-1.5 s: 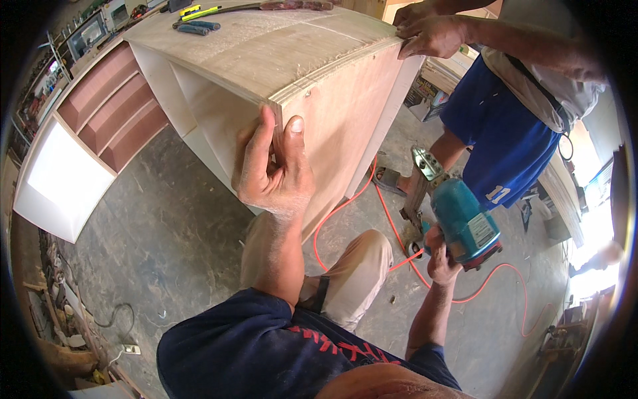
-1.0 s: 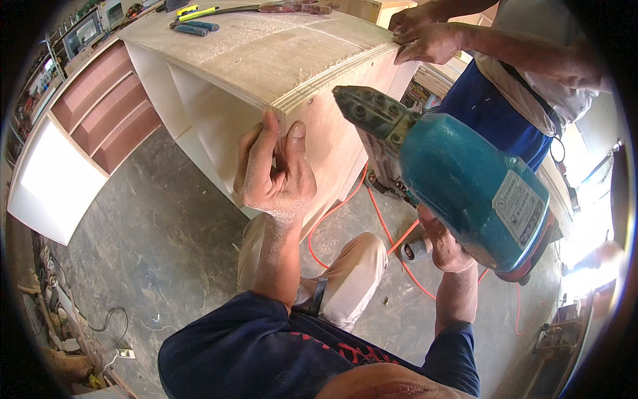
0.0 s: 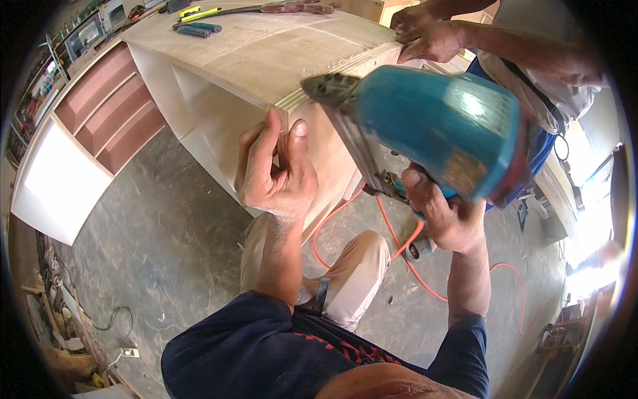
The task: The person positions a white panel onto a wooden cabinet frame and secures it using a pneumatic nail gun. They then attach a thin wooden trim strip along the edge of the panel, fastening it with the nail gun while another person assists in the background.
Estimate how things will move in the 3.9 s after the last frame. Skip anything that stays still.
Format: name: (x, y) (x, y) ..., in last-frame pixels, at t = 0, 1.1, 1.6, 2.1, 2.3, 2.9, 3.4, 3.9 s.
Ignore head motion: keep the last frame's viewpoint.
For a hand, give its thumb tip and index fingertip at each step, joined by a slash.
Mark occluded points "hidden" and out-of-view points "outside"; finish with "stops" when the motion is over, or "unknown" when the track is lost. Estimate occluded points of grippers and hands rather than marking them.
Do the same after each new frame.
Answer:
teal pneumatic nail gun: (419, 135) (431, 142) (415, 141) (399, 180) (400, 181) (379, 183) (382, 181) (421, 172)
left hand: (297, 126)/(274, 111) (297, 125)/(276, 109) (299, 128)/(275, 112) (296, 129)/(269, 111) (296, 130)/(269, 109) (273, 148)/(251, 127) (261, 150)/(241, 130) (265, 135)/(225, 108)
right hand: (402, 187)/(406, 159) (402, 198)/(408, 159) (398, 200)/(398, 173) (379, 221)/(369, 198) (374, 229)/(362, 208) (358, 215)/(355, 202) (366, 212)/(361, 211) (402, 202)/(394, 197)

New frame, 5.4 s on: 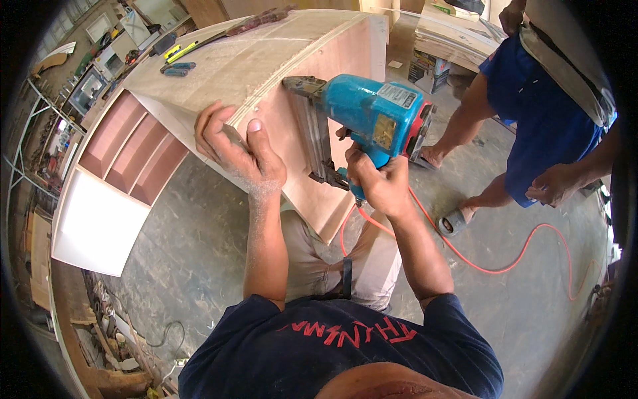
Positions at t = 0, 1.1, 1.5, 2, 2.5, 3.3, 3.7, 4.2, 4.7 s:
teal pneumatic nail gun: (364, 122) (430, 137) (427, 79) (427, 76) (425, 62) (436, 101) (400, 228) (395, 233) (395, 233)
left hand: (255, 119)/(230, 107) (307, 186)/(302, 182) (309, 187)/(300, 178) (308, 196)/(297, 181) (307, 197)/(289, 181) (303, 202)/(279, 183) (294, 206)/(271, 188) (278, 208)/(270, 192) (290, 203)/(267, 188)
right hand: (353, 150)/(347, 143) (417, 170)/(415, 149) (422, 103)/(415, 91) (427, 110)/(420, 99) (422, 102)/(414, 91) (429, 130)/(428, 128) (400, 242)/(409, 229) (390, 181)/(390, 183) (386, 116)/(378, 122)

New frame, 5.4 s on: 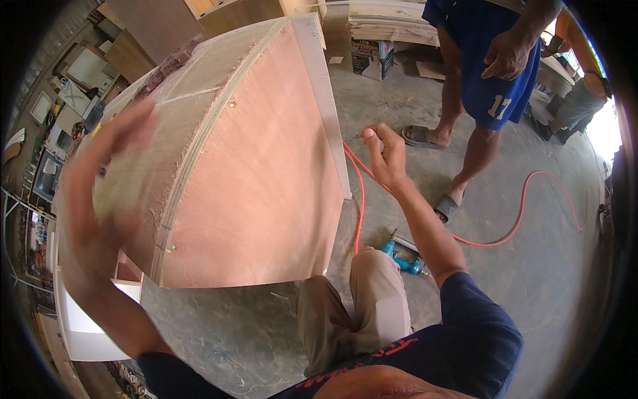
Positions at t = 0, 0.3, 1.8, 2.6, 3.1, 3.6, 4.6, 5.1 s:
teal pneumatic nail gun: (401, 256) (401, 256) (399, 254) (395, 79) (362, 46) (360, 46) (371, 54) (388, 85)
left hand: (140, 196)/(147, 113) (268, 68)/(268, 32) (268, 53)/(270, 29) (274, 47)/(261, 25) (275, 49)/(261, 24) (278, 49)/(262, 24) (273, 50)/(250, 3) (243, 45)/(230, 22)
right hand: (368, 134)/(365, 134) (329, 115)/(319, 99) (398, 270)/(402, 260) (393, 105)/(384, 102) (356, 71)/(345, 70) (355, 71)/(352, 76) (351, 75)/(349, 76) (351, 110)/(340, 103)

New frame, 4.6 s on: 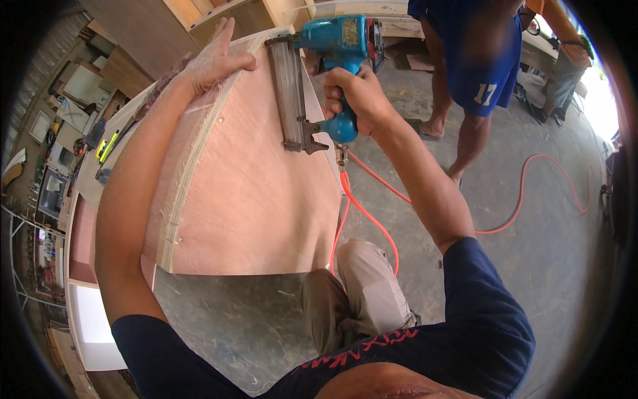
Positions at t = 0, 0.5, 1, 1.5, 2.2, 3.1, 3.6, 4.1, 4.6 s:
teal pneumatic nail gun: (329, 62) (333, 87) (320, 83) (319, 84) (317, 84) (315, 114) (317, 115) (314, 110) (306, 144)
left hand: (252, 63)/(228, 19) (222, 64)/(210, 40) (221, 112)/(217, 64) (221, 114)/(216, 63) (224, 110)/(208, 57) (199, 164)/(190, 93) (197, 173)/(188, 95) (198, 170)/(187, 95) (178, 246)/(147, 140)
right hand: (324, 79)/(323, 80) (325, 112)/(315, 107) (316, 103)/(309, 102) (317, 102)/(306, 99) (315, 105)/(311, 106) (314, 148)/(296, 135) (314, 147)/(297, 134) (315, 147)/(297, 135) (308, 185)/(287, 167)

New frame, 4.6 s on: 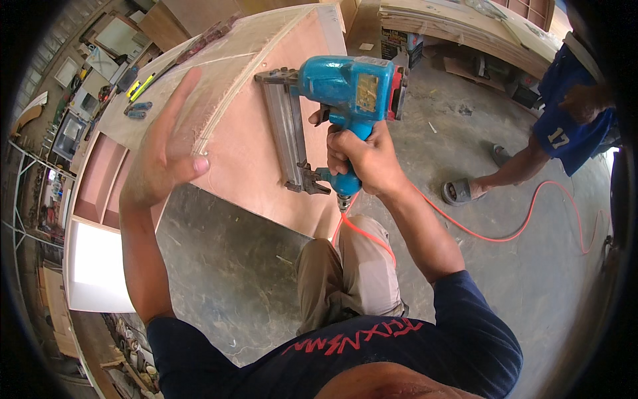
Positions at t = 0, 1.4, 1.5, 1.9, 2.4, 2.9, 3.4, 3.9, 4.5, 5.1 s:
teal pneumatic nail gun: (339, 102) (320, 137) (326, 142) (327, 148) (403, 198) (423, 248) (429, 263) (426, 263) (425, 263) (438, 258)
left hand: (205, 161)/(196, 71) (218, 176)/(158, 93) (219, 175)/(160, 92) (217, 177)/(140, 103) (277, 193)/(258, 179) (283, 199)/(268, 184) (280, 236)/(270, 214) (289, 260)/(277, 238) (310, 230)/(295, 213) (314, 219)/(307, 202)
right hand: (334, 138)/(317, 120) (323, 174)/(307, 162) (324, 176)/(309, 163) (326, 195)/(315, 177) (409, 214)/(417, 198) (424, 254)/(427, 246) (423, 276)/(430, 267) (423, 279)/(432, 273) (422, 280)/(429, 274) (425, 276)/(432, 271)

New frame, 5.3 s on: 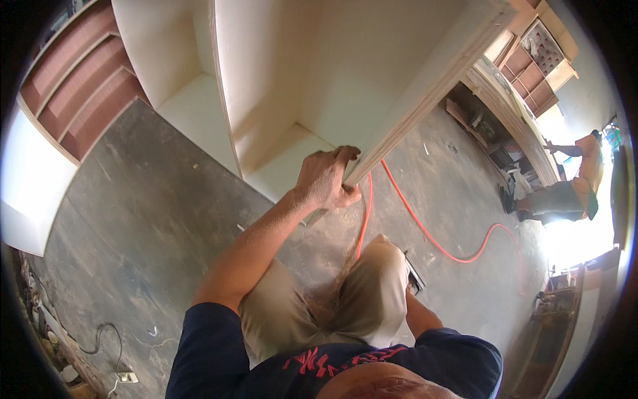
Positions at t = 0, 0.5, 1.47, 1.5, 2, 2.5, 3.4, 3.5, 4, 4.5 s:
teal pneumatic nail gun: (412, 275) (420, 284) (413, 274) (412, 275) (415, 255) (393, 236) (396, 266) stops
left hand: (355, 184)/(358, 156) (357, 186)/(357, 156) (375, 167)/(351, 134) (370, 175)/(347, 137) (312, 221)/(293, 207) (313, 217)/(304, 211) (307, 214)/(310, 211) (305, 212)/(309, 211) (306, 204)/(309, 210) (307, 205)/(311, 211)
right hand: (388, 288)/(394, 284) (385, 290)/(392, 285) (389, 290)/(398, 282) (391, 289)/(399, 282) (411, 267)/(417, 268) (394, 246)/(399, 240) (361, 258)/(363, 255) (335, 226)/(332, 227) (327, 199)/(317, 206) (328, 201)/(317, 206)

